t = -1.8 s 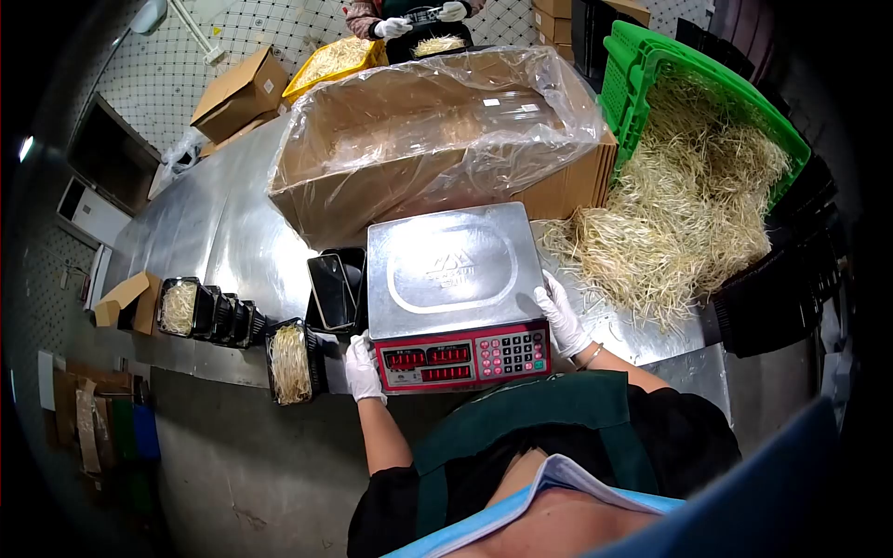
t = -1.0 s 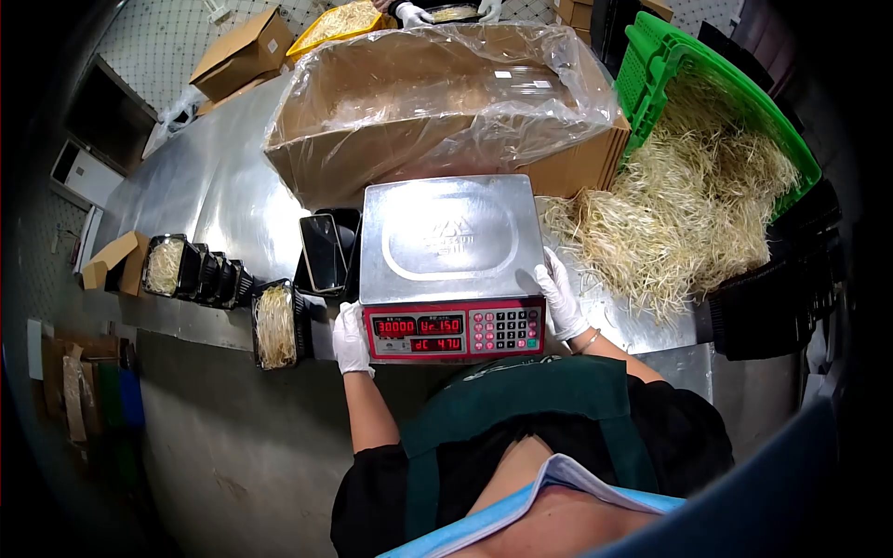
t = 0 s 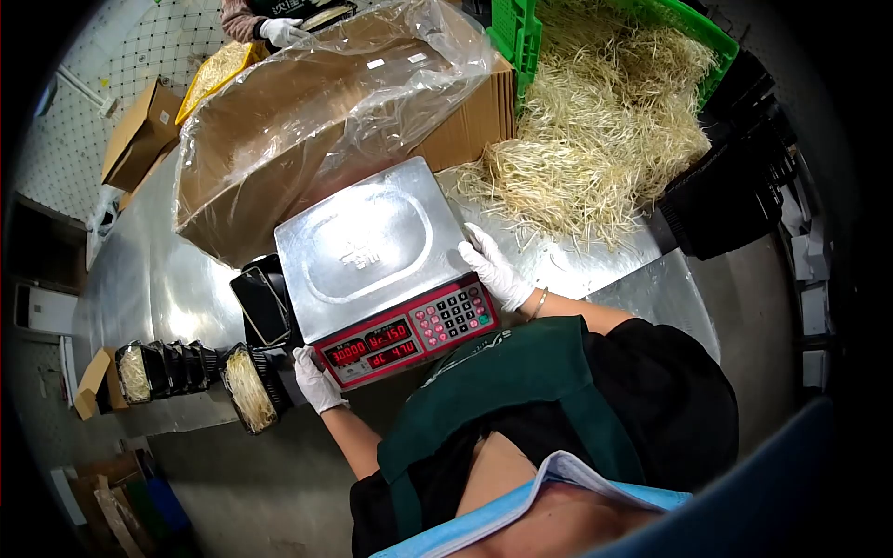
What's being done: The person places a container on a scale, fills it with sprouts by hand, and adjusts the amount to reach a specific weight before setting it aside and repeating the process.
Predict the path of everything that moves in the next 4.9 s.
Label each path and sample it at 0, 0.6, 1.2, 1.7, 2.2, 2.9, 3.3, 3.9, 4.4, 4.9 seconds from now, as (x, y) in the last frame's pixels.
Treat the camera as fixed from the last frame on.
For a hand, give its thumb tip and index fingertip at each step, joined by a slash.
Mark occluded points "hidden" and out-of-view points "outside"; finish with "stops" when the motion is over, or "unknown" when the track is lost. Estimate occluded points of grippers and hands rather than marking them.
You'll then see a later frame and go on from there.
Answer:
black tray of sprouts: (251, 389) (251, 389) (251, 389) (251, 389) (251, 389) (237, 375) (230, 338) (368, 206) (386, 225) (365, 218)
left hand: (295, 352)/(308, 346) (290, 354)/(309, 342) (286, 334)/(316, 316) (287, 308)/(318, 294) (283, 335)/(319, 316) (239, 403)/(251, 404) (204, 382)/(209, 368) (224, 329)/(223, 319) (338, 201)/(320, 175) (297, 251)/(312, 251)
right hand: (463, 247)/(469, 225) (477, 232)/(467, 221) (452, 238)/(455, 215) (450, 208)/(454, 194) (453, 208)/(470, 187) (517, 214)/(518, 195) (527, 188)/(532, 171) (518, 170)/(523, 147) (337, 191)/(336, 175) (357, 176)/(350, 139)

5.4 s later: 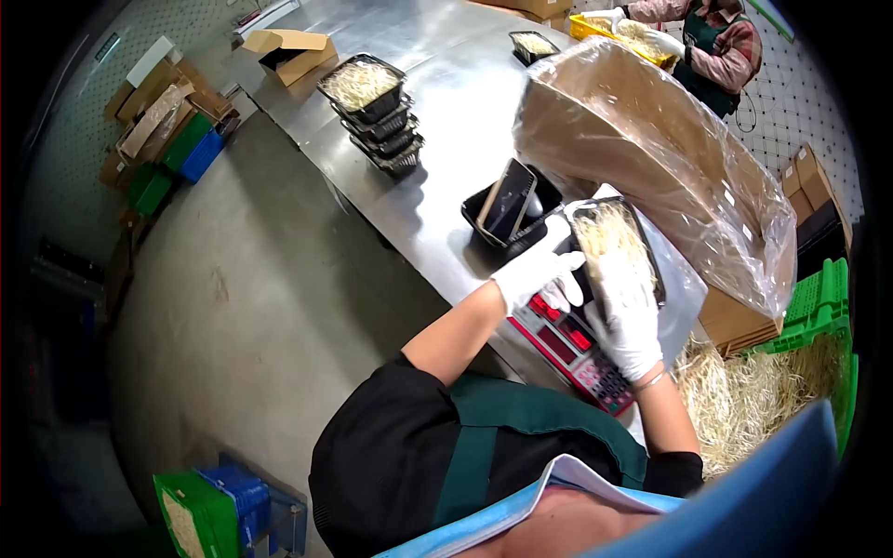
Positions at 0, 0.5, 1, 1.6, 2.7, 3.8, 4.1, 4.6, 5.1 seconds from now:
black tray of sprouts: (615, 254) (366, 28) (388, 27) (399, 24) stops
stack of filled black trays: (377, 119) (383, 116) (405, 90) (411, 83) stops
black plastic tray: hidden hidden hidden hidden hidden (705, 388) (702, 376) (668, 337) (667, 340)
handful of bean sprouts: hidden hidden hidden hidden hidden (738, 408) (704, 374) (669, 340) (664, 346)
left hand: (578, 257)/(582, 276) (372, 150)/(372, 148) (404, 111)/(399, 109) (323, 282)/(327, 285) (477, 387)/(457, 397) (710, 365)/(714, 339) (697, 356)/(703, 334) (650, 300)/(647, 286) (644, 301)/(647, 296)
right hand: (594, 311)/(601, 265) (350, 61)/(333, 37) (386, 45)/(367, 31) (442, 159)/(462, 102) outside (741, 428)/(752, 406) (734, 411)/(750, 374) (684, 402)/(723, 364) (705, 394)/(741, 374)

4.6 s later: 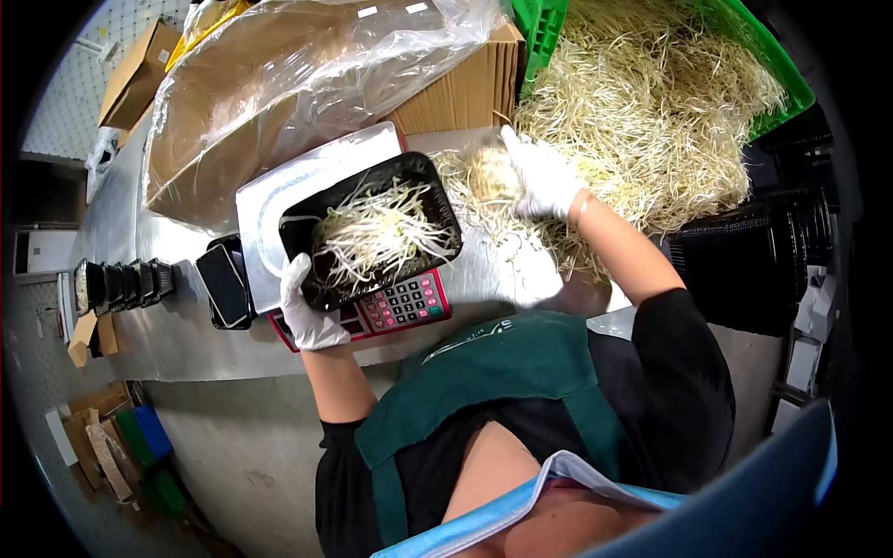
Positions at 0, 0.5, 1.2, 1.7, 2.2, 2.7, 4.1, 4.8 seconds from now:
black plastic tray: (373, 232) (366, 242) (361, 232) (379, 225) (376, 226) (373, 227) (371, 229) (340, 250)
handful of bean sprouts: (377, 232) (371, 247) (341, 244) (391, 210) (393, 209) (395, 212) (392, 219) (340, 250)
left hand: (293, 262)/(298, 238) (288, 272)/(299, 253) (292, 231)/(300, 212) (402, 240)/(354, 182) (397, 245)/(355, 194) (393, 244)/(356, 186) (398, 256)/(348, 183) (228, 285)/(217, 262)
right hand: (511, 211)/(507, 135) (527, 177)/(540, 116) (374, 245)/(335, 189) (443, 216)/(396, 156) (447, 179)/(423, 142) (520, 135)/(513, 146) (454, 192)/(430, 172) (413, 210)/(385, 158)

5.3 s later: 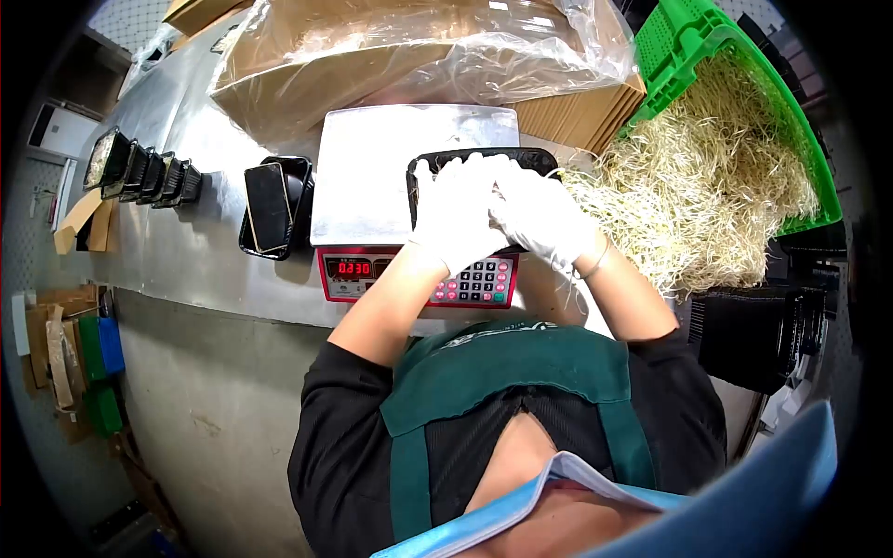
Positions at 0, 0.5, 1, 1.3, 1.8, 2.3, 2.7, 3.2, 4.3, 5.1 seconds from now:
black plastic tray: (486, 195) (401, 234) (468, 207) (450, 209) (467, 200) (497, 187) (488, 188) stops
handful of bean sprouts: (450, 216) (425, 228) (494, 207) (473, 208) (469, 206) (506, 184) (488, 188) stops
left hand: (514, 236)/(498, 164) (428, 269)/(393, 190) (497, 242)/(474, 168) (475, 236)/(454, 170) (489, 247)/(468, 164) (533, 224)/(538, 125) (609, 247)/(617, 199) (570, 265)/(580, 219) (555, 259)/(562, 243) (554, 255)/(546, 249)
right hand: (485, 200)/(488, 180) (439, 159)/(431, 148) (550, 189)/(545, 184) (525, 229)/(521, 207) (506, 195)/(503, 179) (656, 257)/(658, 206) (652, 234)/(650, 211) (620, 259)/(619, 253) (650, 247)/(649, 246) (620, 263)/(620, 253)

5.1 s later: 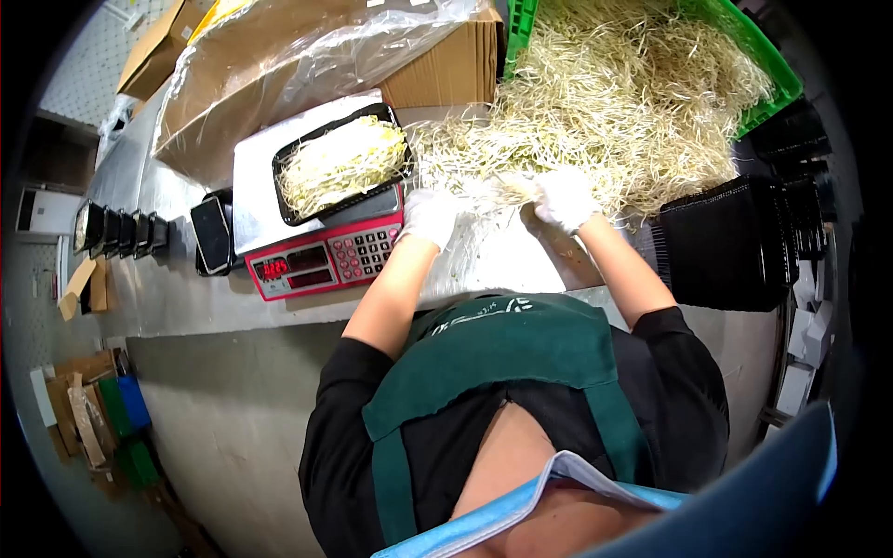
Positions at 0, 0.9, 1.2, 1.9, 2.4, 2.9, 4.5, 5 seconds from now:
black plastic tray: (343, 163) (340, 163) (338, 168) (330, 173) (323, 178) (325, 180) (340, 180) (339, 179)
handful of bean sprouts: (343, 163) (362, 154) (362, 158) (353, 158) (323, 177) (344, 188) (367, 179) (368, 177)
left hand: (457, 210)/(451, 207) (369, 182)/(343, 106) (367, 192)/(343, 113) (354, 181)/(348, 122) (225, 190)/(211, 160) (363, 192)/(339, 144) (347, 191)/(332, 135) (356, 193)/(332, 138)
right hand: (537, 201)/(535, 190) (388, 147)/(361, 98) (403, 130)/(376, 98) (327, 236)/(300, 233) (482, 156)/(479, 124) (357, 189)/(340, 156) (492, 186)/(491, 172) (489, 176)/(486, 164)

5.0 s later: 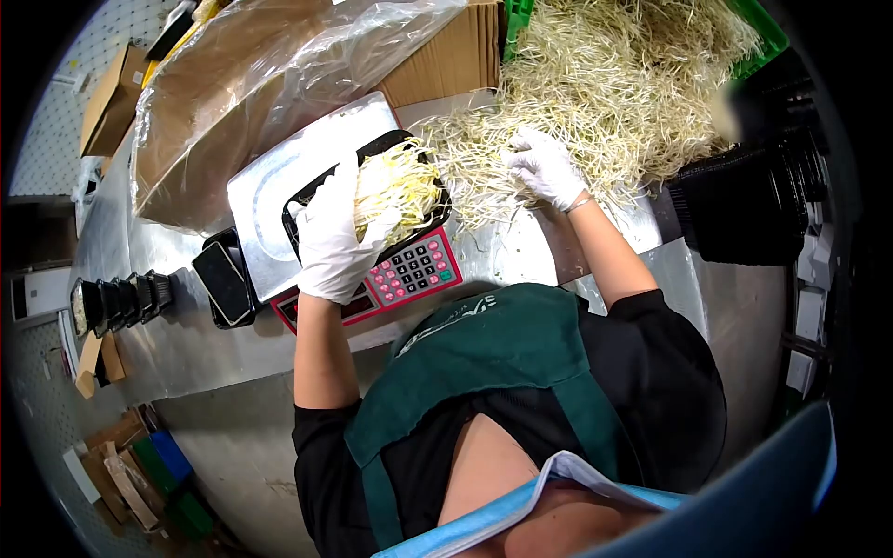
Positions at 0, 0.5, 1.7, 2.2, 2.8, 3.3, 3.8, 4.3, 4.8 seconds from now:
black plastic tray: (367, 202) (358, 211) (346, 209) (351, 206) (346, 205) (351, 212) (351, 212) (357, 209) (346, 211)
clear plastic lid: hidden hidden hidden hidden outside (252, 266) (380, 171) (359, 205) (343, 211)
handful of bean sprouts: (391, 191) (374, 201) (384, 199) (417, 213) (404, 195) (387, 184) (387, 184) (375, 201) (372, 199)
left hand: (391, 215)/(350, 158) (353, 252)/(302, 176) (378, 228)/(323, 165) (379, 228)/(328, 160) (387, 235)/(313, 156) (182, 289)/(174, 238) (325, 135)/(325, 109) (288, 205)/(274, 195) (309, 267)/(332, 272)
right hand: (510, 166)/(506, 153) (685, 291)/(688, 286) (337, 200)/(327, 141) (376, 51)/(367, 36) outside (367, 173)/(300, 99) (420, 111)/(408, 126) (383, 144)/(384, 145) (409, 198)/(412, 235)

